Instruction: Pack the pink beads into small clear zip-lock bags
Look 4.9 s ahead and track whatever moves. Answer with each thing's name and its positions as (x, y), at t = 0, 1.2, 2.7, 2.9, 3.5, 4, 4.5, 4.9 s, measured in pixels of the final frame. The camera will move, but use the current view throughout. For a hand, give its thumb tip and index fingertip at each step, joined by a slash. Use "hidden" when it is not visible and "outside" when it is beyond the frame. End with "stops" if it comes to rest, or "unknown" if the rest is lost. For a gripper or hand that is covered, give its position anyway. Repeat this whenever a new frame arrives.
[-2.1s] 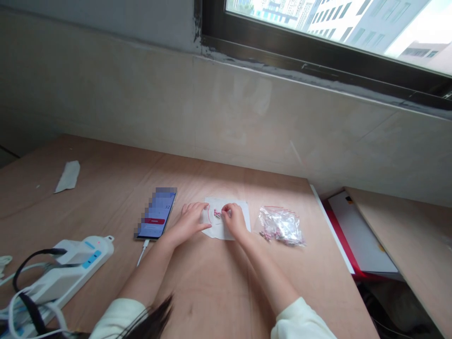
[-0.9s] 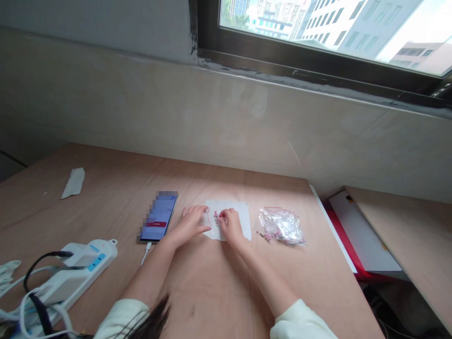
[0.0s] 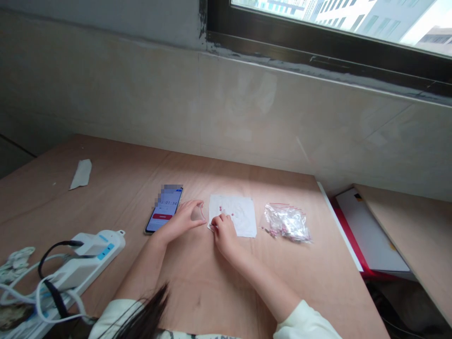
small clear zip-lock bag: (199, 215) (211, 215) (210, 212) (210, 213) (212, 212) (191, 210) (191, 205) (216, 212)
left hand: (205, 220)/(205, 204) (216, 225)/(217, 208) (214, 220)/(214, 204) (214, 220)/(214, 205) (216, 220)/(215, 205) (200, 217)/(199, 198) (200, 210)/(198, 194) (222, 219)/(221, 203)
right hand: (216, 226)/(211, 228) (227, 209)/(225, 209) (223, 210)/(221, 210) (220, 208)/(217, 207) (222, 205)/(218, 205) (196, 212)/(193, 209) unknown

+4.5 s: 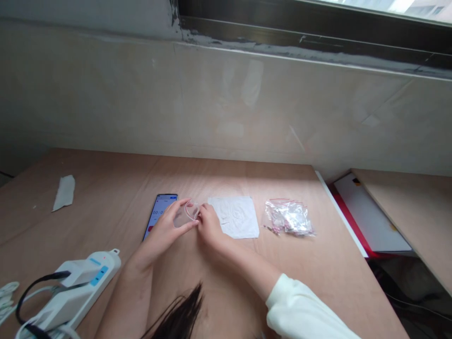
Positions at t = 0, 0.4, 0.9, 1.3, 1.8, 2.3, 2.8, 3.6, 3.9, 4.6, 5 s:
small clear zip-lock bag: (186, 216) (214, 218) (216, 228) (224, 234) (225, 232) (225, 233) (237, 231) (277, 213) stops
pink beads: hidden hidden hidden (222, 248) (222, 241) (224, 242) (241, 247) hidden hidden hidden hidden
left hand: (196, 220)/(192, 201) (221, 224)/(219, 207) (223, 233)/(220, 212) (218, 220)/(218, 221) (221, 223)/(222, 226) (227, 223)/(225, 230) (223, 223)/(224, 218) (216, 244)/(221, 229) (211, 241)/(214, 238) stops

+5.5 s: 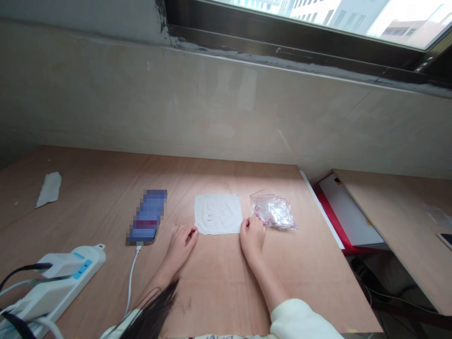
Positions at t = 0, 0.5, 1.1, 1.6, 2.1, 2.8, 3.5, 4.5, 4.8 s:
small clear zip-lock bag: (259, 207) (260, 207) (259, 207) (259, 206) (259, 207) (259, 206) (260, 203) (220, 226) (213, 219)
left hand: (198, 231)/(199, 233) (198, 232)/(199, 234) (197, 232)/(198, 235) (198, 231)/(199, 234) (198, 232)/(199, 234) (197, 232)/(199, 235) (197, 233)/(199, 236) (211, 229)/(212, 232) (214, 225)/(213, 229)
right hand: (247, 220)/(245, 226) (248, 221)/(246, 227) (248, 220)/(246, 227) (248, 221)/(246, 227) (248, 220)/(246, 226) (248, 220)/(246, 226) (256, 213)/(257, 209) (228, 225)/(226, 217) (213, 221)/(216, 229)

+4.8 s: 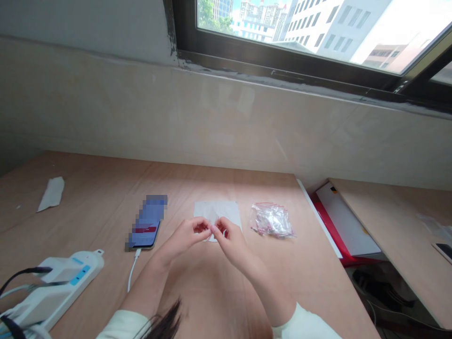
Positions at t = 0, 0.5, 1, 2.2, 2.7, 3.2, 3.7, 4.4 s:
small clear zip-lock bag: (213, 224) (212, 233) (212, 228) (203, 227) (205, 226) (194, 225) (194, 220) (192, 222)
left hand: (214, 231)/(213, 234) (208, 229)/(206, 235) (200, 225)/(202, 233) (197, 222)/(193, 226) (198, 218)/(194, 222) (187, 224)/(185, 227) stops
right hand: (213, 227)/(216, 235) (222, 232)/(224, 238) (221, 225)/(223, 228) (217, 229)/(217, 232) (216, 227)/(217, 231) (251, 210)/(244, 209) (258, 212)/(252, 208) (258, 208)/(252, 204)

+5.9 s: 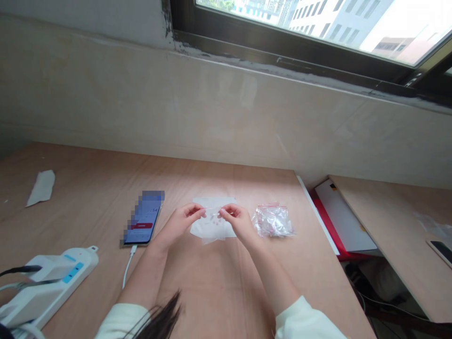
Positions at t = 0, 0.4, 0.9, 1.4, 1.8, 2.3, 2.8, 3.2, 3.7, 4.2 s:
small clear zip-lock bag: (213, 227) (209, 228) (210, 235) (215, 232) (213, 210) (211, 180) stops
small clear zip-lock bag: hidden hidden hidden hidden hidden hidden (259, 213) (221, 213) (207, 226) (211, 225)
left hand: (206, 210)/(206, 216) (205, 215)/(206, 218) (210, 217)/(211, 225) (207, 215)/(208, 221) (195, 211)/(198, 212) (187, 219)/(188, 224) (187, 221)/(189, 225) (212, 218)/(212, 226) (211, 236)/(200, 243) (206, 226)/(206, 224)
right hand: (220, 210)/(220, 214) (218, 215)/(217, 217) (213, 217)/(217, 221) (219, 213)/(222, 219) (216, 211)/(216, 217) (246, 209)/(249, 201) (257, 224)/(252, 218) (225, 231)/(212, 231) (210, 228)/(212, 233) (221, 224)/(215, 219)

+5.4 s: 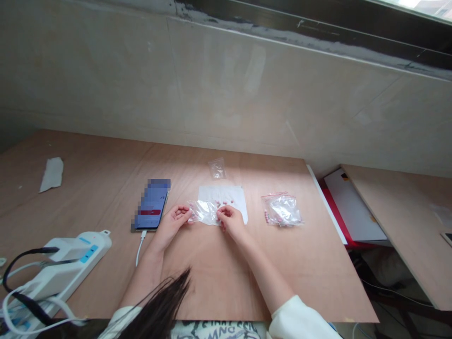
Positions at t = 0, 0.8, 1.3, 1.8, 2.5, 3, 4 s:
small clear zip-lock bag: (204, 212) (208, 210) (208, 211) (208, 215) (217, 213) (214, 225) (217, 165)
left hand: (194, 211)/(190, 209) (199, 205)/(194, 202) (195, 208)/(194, 207) (197, 207)/(196, 209) (213, 203)/(211, 208) (216, 208)/(215, 216) (195, 208)/(200, 210)
right hand: (217, 213)/(218, 214) (218, 209)/(220, 211) (222, 208)/(222, 208) (224, 207)/(221, 205) (225, 202)/(226, 206) (218, 206)/(219, 210) (219, 168)/(220, 170)

